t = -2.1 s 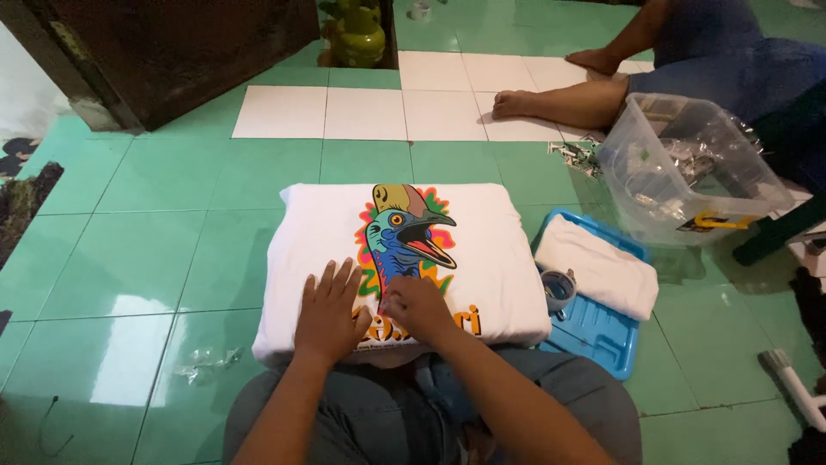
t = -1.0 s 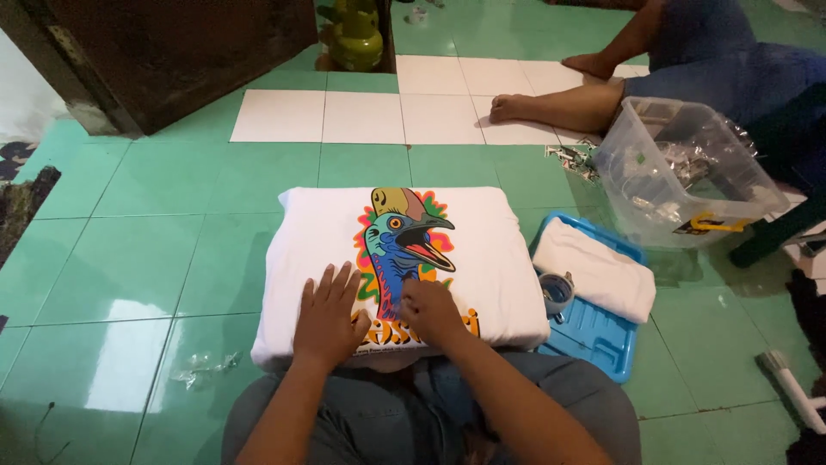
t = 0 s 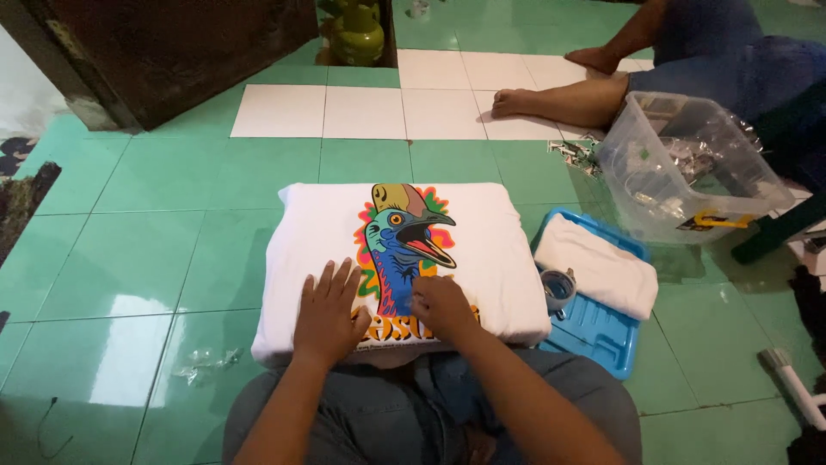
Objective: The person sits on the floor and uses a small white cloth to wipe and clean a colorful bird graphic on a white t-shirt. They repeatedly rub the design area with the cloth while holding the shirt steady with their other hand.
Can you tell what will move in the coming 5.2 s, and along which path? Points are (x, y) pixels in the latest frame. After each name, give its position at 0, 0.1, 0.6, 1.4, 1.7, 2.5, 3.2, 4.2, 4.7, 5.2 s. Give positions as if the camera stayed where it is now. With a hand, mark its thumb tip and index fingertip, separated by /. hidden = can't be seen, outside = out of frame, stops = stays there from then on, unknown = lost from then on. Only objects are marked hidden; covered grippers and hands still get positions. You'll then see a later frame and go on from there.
small translucent white cloth scrap: hidden hidden (428, 303) (440, 284) (435, 297) (450, 282) (449, 299) (372, 307) (384, 312) (391, 316)
right hand: (414, 300)/(422, 302) (413, 299)/(419, 300) (425, 304)/(427, 300) (449, 278)/(445, 277) (437, 297)/(437, 294) (461, 280)/(457, 279) (448, 299)/(452, 297) (383, 302)/(388, 306) (384, 307)/(385, 310) (387, 317)/(394, 310)

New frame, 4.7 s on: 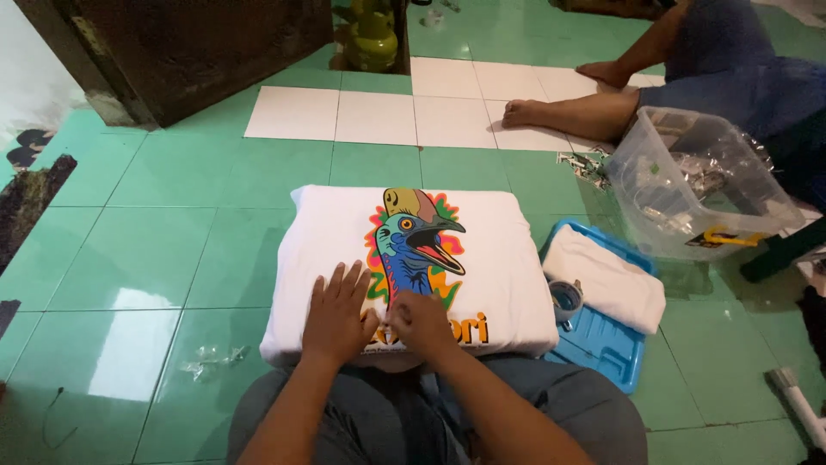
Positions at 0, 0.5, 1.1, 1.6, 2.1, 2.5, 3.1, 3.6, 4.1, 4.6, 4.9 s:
small translucent white cloth scrap: (394, 315) (400, 319) (409, 311) (418, 313) (434, 306) (439, 316) (443, 191) (468, 169) (459, 185) (460, 195) (451, 208)
left hand: (371, 314)/(369, 273) (371, 314)/(369, 273) (372, 313)/(369, 274) (371, 313)/(369, 272) (371, 311)/(370, 272) (373, 307)/(371, 269) (387, 248)/(378, 223) stops
right hand: (394, 311)/(395, 313) (396, 320)/(403, 314) (417, 308)/(417, 304) (428, 306)/(427, 306) (441, 304)/(438, 304) (438, 315)/(442, 313) (452, 192)/(454, 195) (478, 174)/(474, 171) (469, 184)/(466, 184) (469, 196)/(468, 195) (452, 210)/(454, 206)

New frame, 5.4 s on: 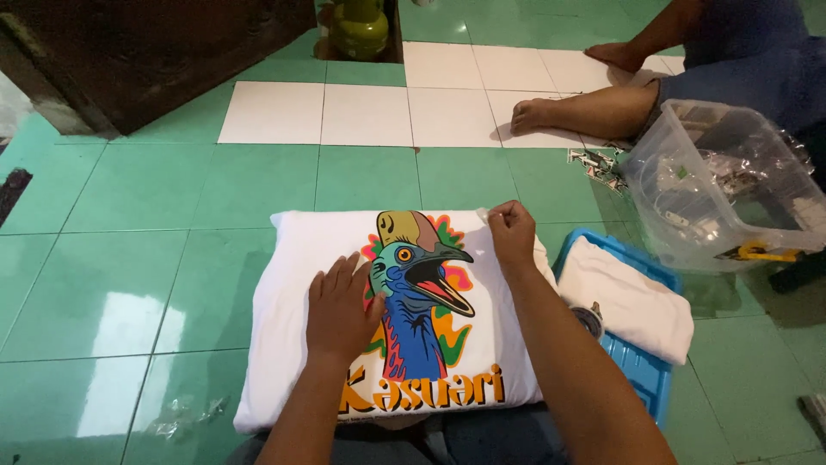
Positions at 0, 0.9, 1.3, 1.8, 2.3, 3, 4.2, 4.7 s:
small translucent white cloth scrap: (483, 214) (457, 236) (452, 250) (456, 252) (442, 260) (470, 255) (454, 279) (475, 268)
right hand: (495, 216)/(492, 213) (466, 236)/(467, 233) (455, 252)/(458, 248) (461, 255)/(464, 254) (448, 263)/(452, 259) (480, 253)/(475, 252) (457, 286)/(455, 278) (477, 267)/(479, 252)

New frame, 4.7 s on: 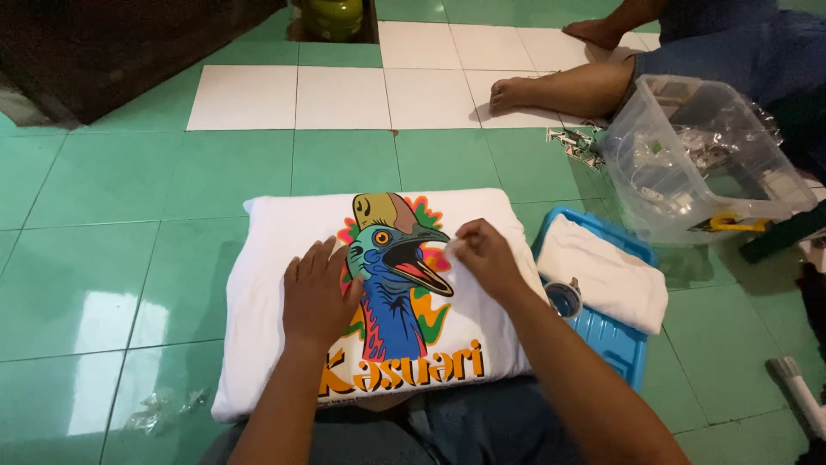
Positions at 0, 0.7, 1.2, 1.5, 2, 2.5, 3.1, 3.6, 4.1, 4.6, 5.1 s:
small translucent white cloth scrap: (453, 248) (431, 258) (426, 253) (478, 229) (411, 282) (398, 284) (385, 256) (334, 269) (390, 215) (335, 255) (327, 257)
left hand: (359, 277)/(346, 252) (358, 277)/(344, 253) (358, 278)/(345, 252) (359, 277)/(345, 251) (394, 317)/(397, 305) (430, 406)/(446, 349) (425, 410)/(447, 351) (421, 379)/(414, 390) (355, 307)/(311, 269) (357, 310)/(301, 266) (362, 314)/(301, 267)
right hand: (455, 247)/(457, 232) (432, 254)/(430, 254) (430, 264)/(435, 263) (479, 230)/(479, 230) (414, 283)/(416, 280) (402, 280)/(412, 288) (383, 250)/(396, 256) (346, 261)/(359, 269) (394, 210)/(396, 214) (336, 251)/(345, 255) (334, 255)/(345, 256)

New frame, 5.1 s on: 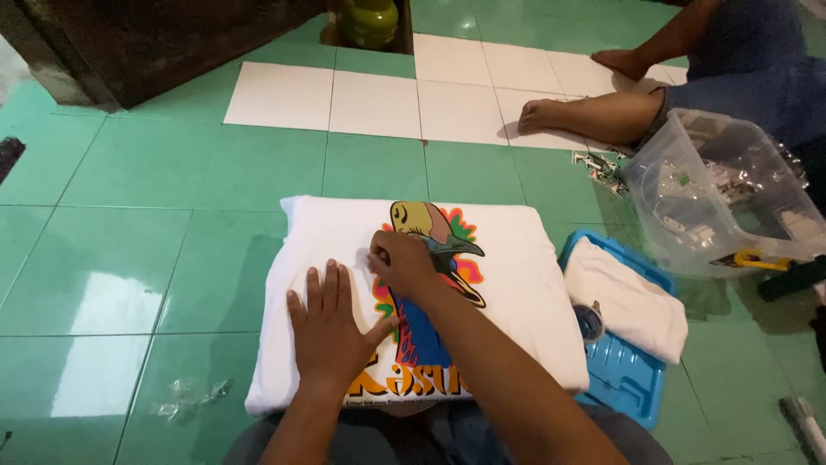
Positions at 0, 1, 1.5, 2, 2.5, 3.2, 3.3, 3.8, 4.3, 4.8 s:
small translucent white cloth scrap: (365, 260) (405, 226) (419, 214) (402, 213) (391, 219) (455, 191) (437, 203) (444, 201) (441, 206) (445, 218)
right hand: (372, 259)/(383, 261) (412, 221)/(411, 226) (424, 208)/(421, 217) (414, 212)/(413, 213) (394, 220)/(397, 225) (459, 188)/(458, 192) (445, 193)/(445, 194) (450, 191)/(452, 194) (447, 197)/(450, 201) (457, 215)/(455, 216)

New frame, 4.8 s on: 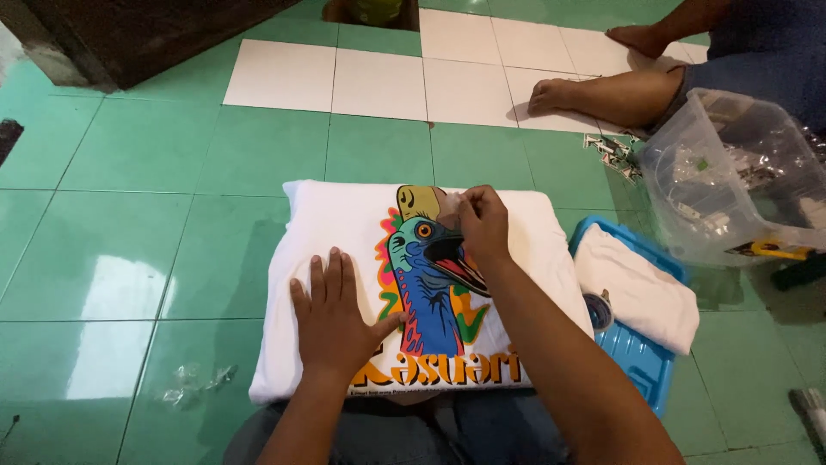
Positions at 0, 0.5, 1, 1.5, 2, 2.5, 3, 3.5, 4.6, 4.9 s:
small translucent white cloth scrap: (452, 204) (451, 217) (421, 228) (418, 227) (418, 225) (421, 227) (430, 228) (450, 242) (433, 261) (415, 282)
right hand: (464, 201)/(462, 202) (460, 214)/(459, 214) (415, 228)/(424, 227) (421, 225)/(430, 231) (419, 224)/(428, 232) (419, 229)/(427, 233) (437, 222)/(437, 226) (449, 240)/(451, 244) (434, 255)/(434, 259) (414, 285)/(418, 280)

